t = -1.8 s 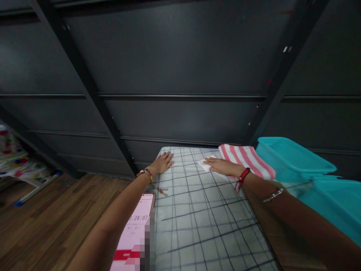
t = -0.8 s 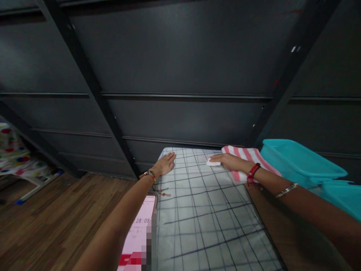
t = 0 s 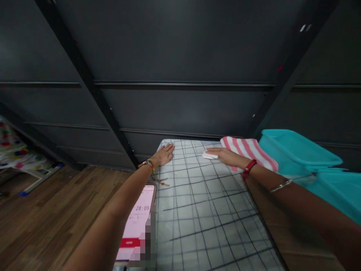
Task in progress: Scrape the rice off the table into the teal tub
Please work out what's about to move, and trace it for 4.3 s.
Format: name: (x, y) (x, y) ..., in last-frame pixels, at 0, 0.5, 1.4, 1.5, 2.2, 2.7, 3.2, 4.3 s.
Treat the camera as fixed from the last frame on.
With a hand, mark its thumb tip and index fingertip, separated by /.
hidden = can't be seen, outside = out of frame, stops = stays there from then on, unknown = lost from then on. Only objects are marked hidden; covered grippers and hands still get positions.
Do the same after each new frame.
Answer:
white paper tissue: (210, 154) (189, 161) (204, 170) (215, 170) (220, 169) (199, 149) (222, 176) (220, 179)
left hand: (174, 155)/(176, 148) (172, 156)/(175, 149) (173, 164)/(176, 156) (173, 164)/(176, 156) (175, 163)/(178, 156) (181, 153)/(183, 147) (181, 153)/(182, 147) (212, 160)/(215, 154)
right hand: (219, 155)/(202, 154) (195, 164)/(182, 168) (208, 175)/(196, 178) (220, 173)/(207, 176) (223, 172)/(212, 175) (204, 150)/(193, 149) (232, 176)/(215, 176) (228, 184)/(215, 180)

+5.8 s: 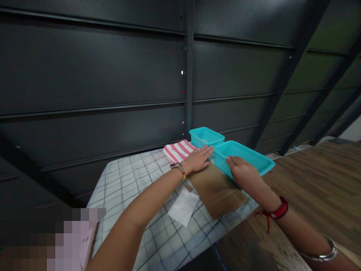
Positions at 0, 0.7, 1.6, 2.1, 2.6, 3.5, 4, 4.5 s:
white paper tissue: (183, 207) (153, 193) (115, 212) (141, 208) (123, 253) (177, 198) (186, 212) (179, 186)
left hand: (207, 164)/(213, 151) (137, 185)/(136, 175) (115, 195)/(118, 181) (114, 193)/(117, 182) (109, 194)/(113, 184) (131, 204)/(133, 186) (147, 202)/(147, 184) (160, 191)/(158, 178)
right hand: (230, 167)/(223, 162) (161, 190)/(148, 195) (124, 204)/(108, 218) (146, 201)/(132, 214) (125, 264)/(115, 270) (184, 196)/(168, 206) (198, 216)/(180, 221) (183, 201)/(177, 198)

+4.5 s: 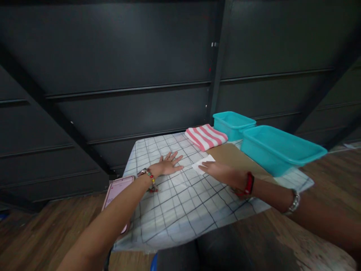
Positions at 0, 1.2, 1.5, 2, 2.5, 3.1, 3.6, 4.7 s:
white paper tissue: (203, 164) (180, 206) (211, 194) (226, 149) (226, 156) stops
pink and white striped towel: (205, 136) (205, 136) (205, 136) (205, 136) (204, 135) (198, 133) (155, 146) (193, 133)
left hand: (184, 166)/(181, 156) (165, 191)/(165, 166) (165, 191)/(165, 166) (179, 175)/(178, 153) (188, 166)/(188, 149) (155, 154)/(152, 146) (147, 157)/(147, 153) (141, 154)/(140, 150)
right hand: (208, 178)/(201, 174) (190, 212)/(178, 216) (220, 198)/(205, 202) (231, 149)/(217, 137) (210, 145)/(207, 139) (202, 137)/(196, 133) (162, 154)/(152, 146) (192, 135)/(184, 136)

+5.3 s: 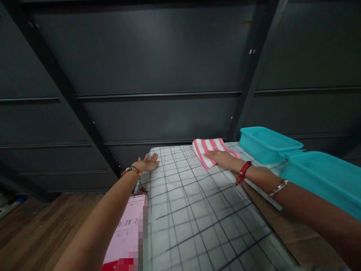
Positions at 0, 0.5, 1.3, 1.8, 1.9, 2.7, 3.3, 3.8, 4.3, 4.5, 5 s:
pink and white striped towel: (212, 151) (199, 142) (195, 159) (201, 162) (187, 172) (179, 199) (177, 192) (211, 180) (235, 236) (223, 179) (232, 222)
left hand: (157, 166)/(157, 161) (163, 164)/(162, 157) (166, 162)/(163, 155) (164, 164)/(161, 156) (164, 165)/(160, 156) (156, 165)/(156, 158) (157, 174)/(158, 168) (170, 172)/(169, 160) (174, 185)/(171, 169) (179, 186)/(176, 166) (184, 188)/(181, 168)
right hand: (215, 159)/(202, 156) (210, 149)/(196, 141) (205, 163)/(190, 163) (202, 173)/(187, 169) (198, 181)/(181, 178) (198, 211)/(177, 219) (193, 207)/(174, 215) (226, 174)/(209, 182) (243, 218)/(224, 208) (230, 175)/(213, 167) (259, 244)/(226, 237)

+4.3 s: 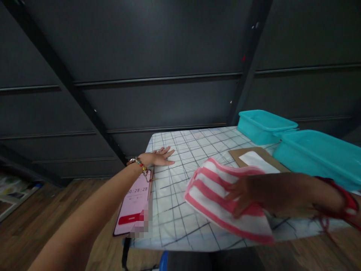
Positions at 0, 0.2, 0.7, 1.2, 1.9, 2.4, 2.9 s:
pink and white striped towel: (227, 197) (219, 155) (223, 186) (219, 185) (225, 190) (229, 195) (207, 135)
left hand: (175, 164)/(172, 152) (180, 164)/(177, 149) (184, 166)/(182, 150) (183, 165)/(179, 149) (168, 169)/(167, 153) (167, 169)/(167, 152) (186, 172)/(186, 153)
right hand: (236, 186)/(219, 179) (225, 152)/(210, 145) (247, 203)/(219, 199) (237, 204)/(212, 199) unknown

